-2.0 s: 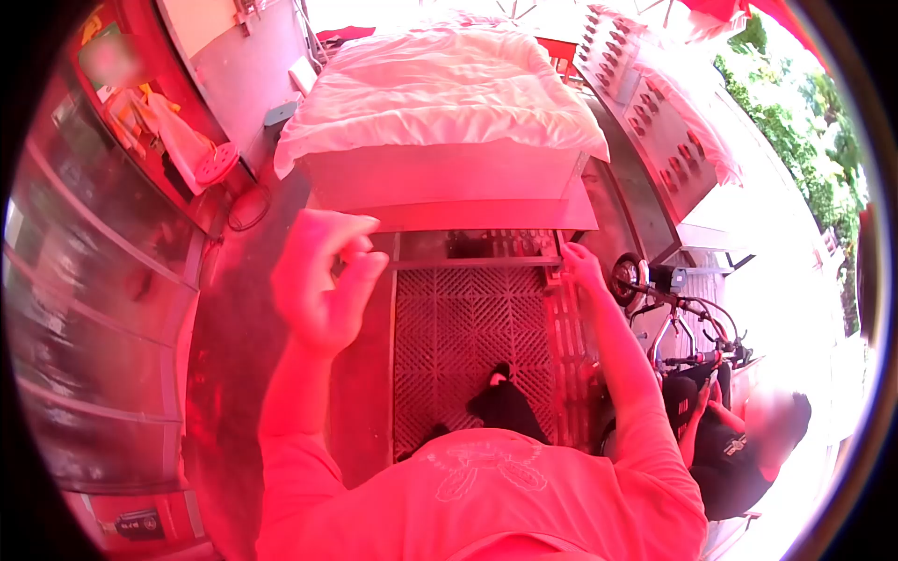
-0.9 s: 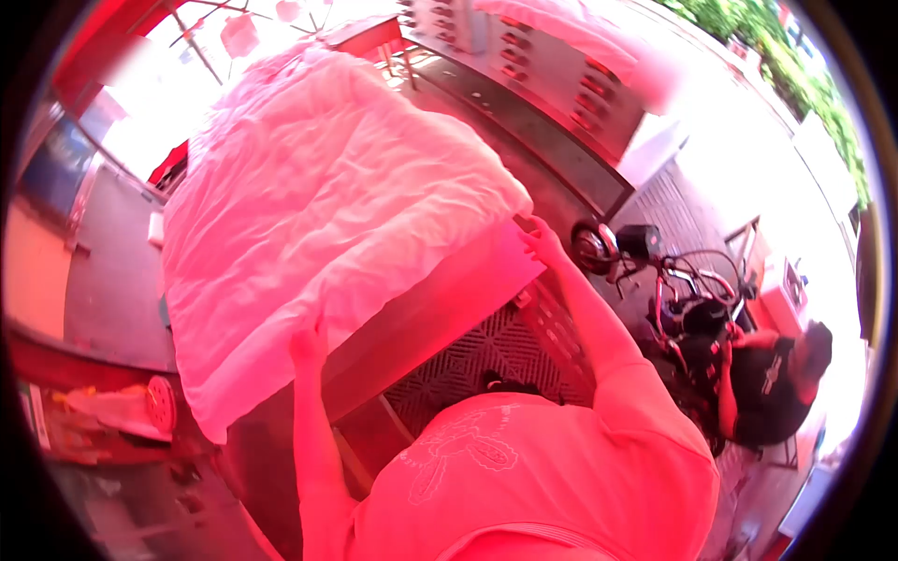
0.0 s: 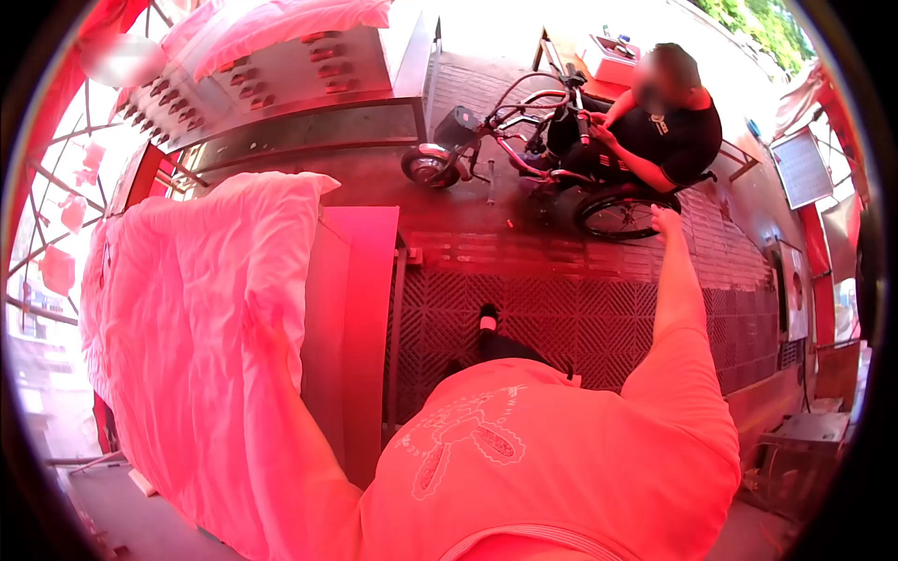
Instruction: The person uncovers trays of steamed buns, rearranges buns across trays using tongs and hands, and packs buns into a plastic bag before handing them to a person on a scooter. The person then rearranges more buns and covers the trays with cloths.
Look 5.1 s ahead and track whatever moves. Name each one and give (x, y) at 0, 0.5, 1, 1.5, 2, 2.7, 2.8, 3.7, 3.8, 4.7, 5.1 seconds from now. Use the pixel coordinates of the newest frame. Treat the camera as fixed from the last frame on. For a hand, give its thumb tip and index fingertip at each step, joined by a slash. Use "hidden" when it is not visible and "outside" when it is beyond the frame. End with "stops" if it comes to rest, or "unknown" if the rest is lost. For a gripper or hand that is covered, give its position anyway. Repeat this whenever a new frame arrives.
white quilt cover: (203, 337) (210, 334) (209, 341) (209, 341) (209, 341) (209, 341) (209, 341) (185, 373) (160, 376) (238, 394) (251, 399)
left hand: (267, 328)/(244, 322) (276, 299)/(253, 292) (261, 225)/(240, 219) (273, 184)/(257, 177) (196, 160)/(191, 167) (180, 175)/(174, 188) (193, 185)/(199, 196) (187, 259)/(185, 272) (142, 272)/(146, 287) (159, 254)/(153, 268) (157, 262)/(152, 276)
right hand: (648, 204)/(651, 211) (548, 264)/(551, 273) (480, 214)/(484, 219) (437, 152)/(440, 155) (360, 108)/(363, 114) (237, 135)/(241, 138) (210, 150)/(213, 155) (71, 256)/(72, 258) (47, 264)/(49, 265) (158, 246)/(156, 252) (125, 235)/(119, 243)

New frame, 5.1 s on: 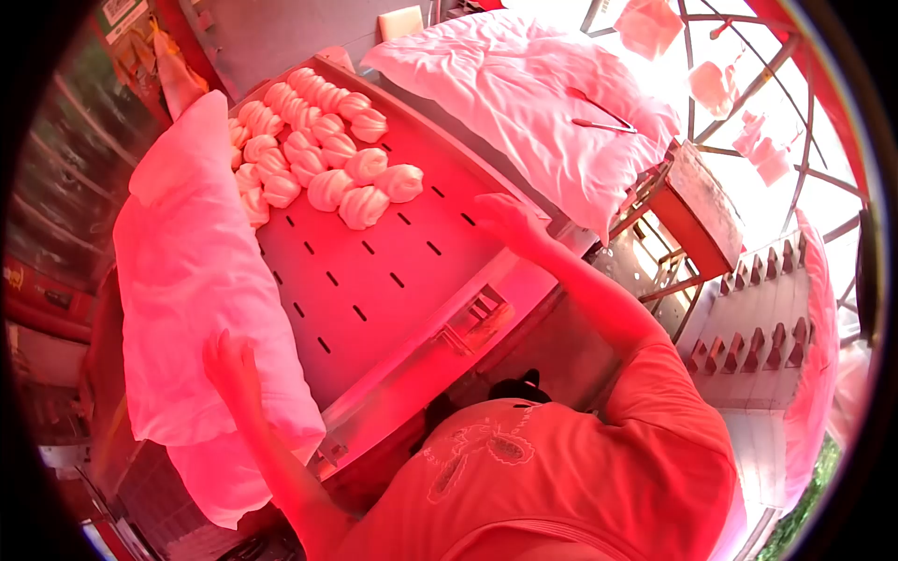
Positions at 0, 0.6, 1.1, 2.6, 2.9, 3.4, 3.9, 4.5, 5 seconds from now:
white quilt cover: (196, 302) (188, 268) stops
wrinkled white quilt cover: (526, 105) (526, 105) (526, 105) (591, 96) (580, 102) (481, 104) (534, 80) stops
metal tongs: (606, 116) (606, 116) (600, 116) (689, 117) (697, 116) (680, 129) (625, 108) (582, 72) (594, 91)
twisted steamed bun: hidden hidden hidden hidden hidden (569, 76) (569, 76) (569, 76) (584, 91)
left hand: (252, 340)/(231, 324) (526, 261)/(506, 233) (541, 228)/(519, 211) (664, 104)/(657, 97) (628, 76)/(624, 79) (431, 85)/(416, 88) (544, 99)/(535, 100) (536, 125)/(516, 114) (522, 108)/(508, 123)
right hand: (483, 226)/(481, 202) (658, 170)/(662, 157) (624, 139)/(622, 111) (689, 124)/(685, 124) (695, 125)/(691, 124) (691, 147)/(693, 143) (645, 120)/(646, 108) (596, 65)/(593, 63) (615, 97)/(610, 82)

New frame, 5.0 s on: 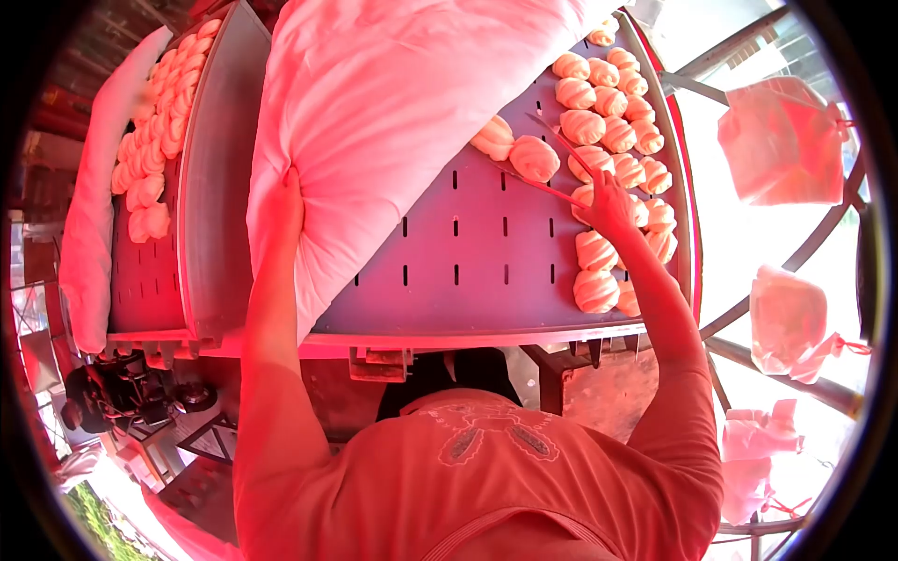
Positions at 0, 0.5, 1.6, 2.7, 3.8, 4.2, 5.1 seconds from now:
wrinkled white quilt cover: (386, 112) (340, 136) (143, 277) (143, 277) (374, 157) (369, 158) (354, 164)
metal tongs: (558, 168) (555, 214) (142, 208) (149, 174) (610, 308) (614, 312) (585, 290)
twisted steamed bun: (491, 137) (506, 183) (161, 164) (170, 142) hidden hidden hidden
twisted steamed bun: (533, 158) (551, 212) (168, 186) (168, 166) hidden hidden hidden
twisted steamed bun: (595, 250) (595, 250) (595, 250) (595, 250) (595, 250) (595, 250) (577, 238)
left hand: (291, 170)/(286, 178) (255, 281)/(241, 255) (163, 381)/(147, 369) (170, 367)/(160, 356) (308, 322)/(290, 302) stops
right hand: (579, 206)/(594, 175) (601, 241)/(602, 221) (156, 222)/(166, 211) (165, 180)/(169, 169) (599, 352)/(628, 343) (593, 347)/(634, 332) (592, 344)/(606, 335)

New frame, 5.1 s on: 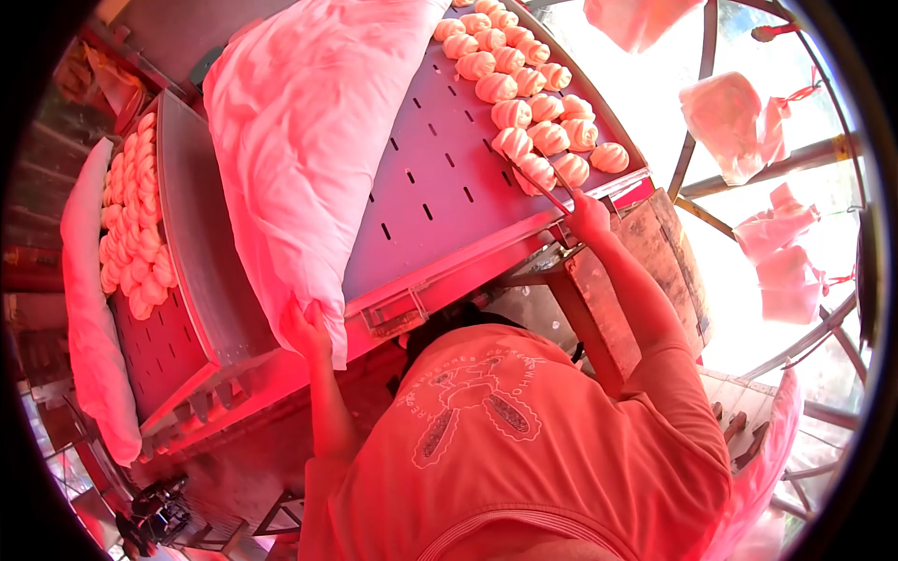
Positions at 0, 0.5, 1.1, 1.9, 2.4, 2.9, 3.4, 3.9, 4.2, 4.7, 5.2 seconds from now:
wrinkled white quilt cover: (309, 147) (303, 165) (258, 165) (203, 190) (203, 190) (308, 138) (321, 129) (311, 137) (309, 141) (278, 147) (204, 220)
metal tongs: (537, 175) (473, 205) (270, 196) (122, 304) (126, 245) (583, 173) (573, 179) (570, 184) (561, 174) (520, 153) (153, 298)
twisted steamed bun: (512, 144) (424, 184) (225, 180) (116, 301) hidden hidden hidden hidden hidden hidden hidden
twisted steamed bun: (535, 174) (457, 204) (270, 183) (123, 296) hidden hidden hidden hidden hidden hidden hidden
twisted steamed bun: (549, 137) (549, 137) (549, 137) (549, 137) (549, 137) (549, 137) (532, 151) (530, 145) (527, 143) (477, 116) (147, 288)
twisted steamed bun: (570, 170) (570, 170) (570, 170) (570, 170) (570, 170) (570, 170) (565, 180) (557, 170) (551, 167) (506, 148) (158, 289)
left hand: (314, 302)/(295, 294) (316, 302)/(296, 295) (299, 312)/(278, 303) (210, 371)/(191, 369) (198, 367)/(191, 365) (314, 294)/(302, 280) (312, 297)/(299, 286) (312, 295)/(303, 286) (313, 295)/(305, 286) (316, 294)/(306, 286) (248, 349)/(229, 342)
right hand: (570, 216)/(577, 202) (517, 224)/(516, 201) (327, 211)/(316, 186) (115, 286)/(117, 282) (154, 251)/(145, 213) (586, 221)/(610, 200) (593, 220)/(605, 201) (592, 227)/(607, 209) (575, 212)/(594, 195) (559, 192)/(562, 160) (175, 279)/(158, 262)

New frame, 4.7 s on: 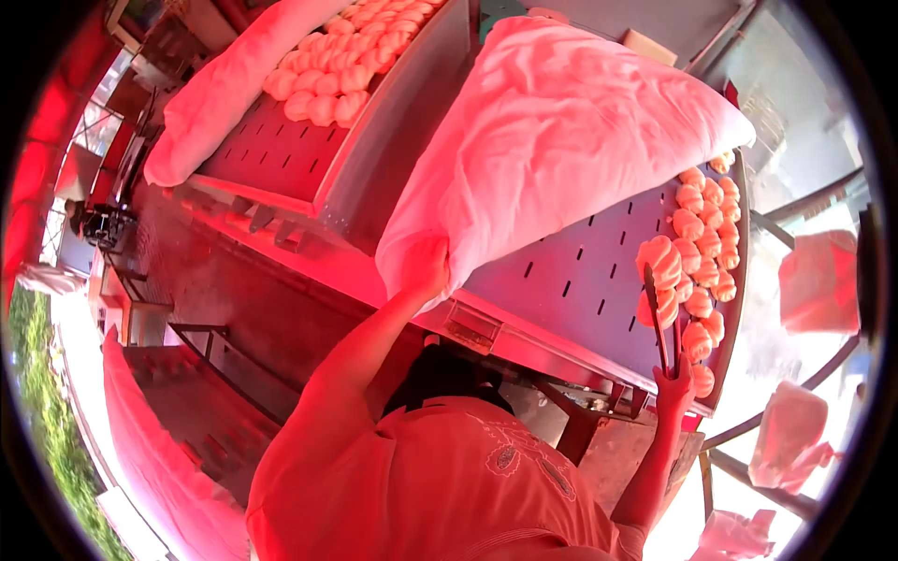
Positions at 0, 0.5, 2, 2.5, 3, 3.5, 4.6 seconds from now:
wrinkled white quilt cover: (540, 140) (446, 123) (563, 152) (576, 157) (580, 158) (566, 154) (571, 159)
metal tongs: (662, 320) (329, 117) (701, 380) (674, 391) (703, 362) (698, 378) (706, 390)
twisted steamed bun: (658, 262) (307, 104) hidden hidden hidden hidden hidden
twisted steamed bun: (657, 306) (332, 115) hidden hidden hidden hidden hidden
twisted steamed bun: (699, 380) (699, 380) (699, 380) (673, 364) (655, 310) stops
twisted steamed bun: (696, 341) (696, 341) (696, 341) (696, 341) (696, 341) (684, 363) (708, 373)
twisted steamed bun: (713, 327) (713, 327) (713, 327) (713, 327) (713, 327) (702, 348) (720, 352)
left hand: (446, 256)/(445, 243) (357, 233)/(351, 213) (444, 282)/(443, 253) (441, 273)/(435, 249) stops
right hand: (657, 370)/(679, 352) (365, 128)/(366, 101) (674, 410)/(701, 415) (662, 430)/(675, 429) (680, 369)/(680, 388) (675, 407)/(684, 416) (684, 427)/(691, 428)

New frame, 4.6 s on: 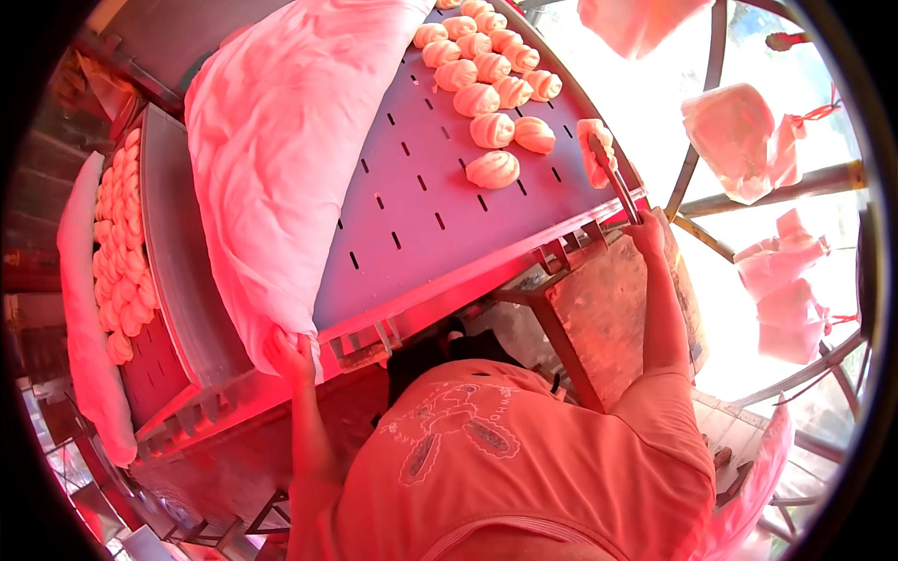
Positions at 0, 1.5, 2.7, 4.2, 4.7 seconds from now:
metal tongs: (615, 180) (173, 304) (141, 269) (133, 277) (133, 277)
twisted steamed bun: (492, 170) hidden hidden (513, 157) (484, 156)
twisted steamed bun: (599, 165) (149, 356) (143, 349) stops
twisted steamed bun: (593, 137) (142, 348) (135, 348) stops
twisted steamed bun: (533, 135) hidden hidden (537, 141) (513, 165)
left hand: (301, 334)/(278, 324) (167, 369)/(137, 355) (165, 366)/(138, 356) (511, 167)/(515, 138) (483, 168)/(482, 144)
right hand: (627, 228)/(635, 221) (170, 300)/(151, 296) (141, 293)/(126, 256) (530, 163)/(544, 132) (503, 170)/(511, 138)

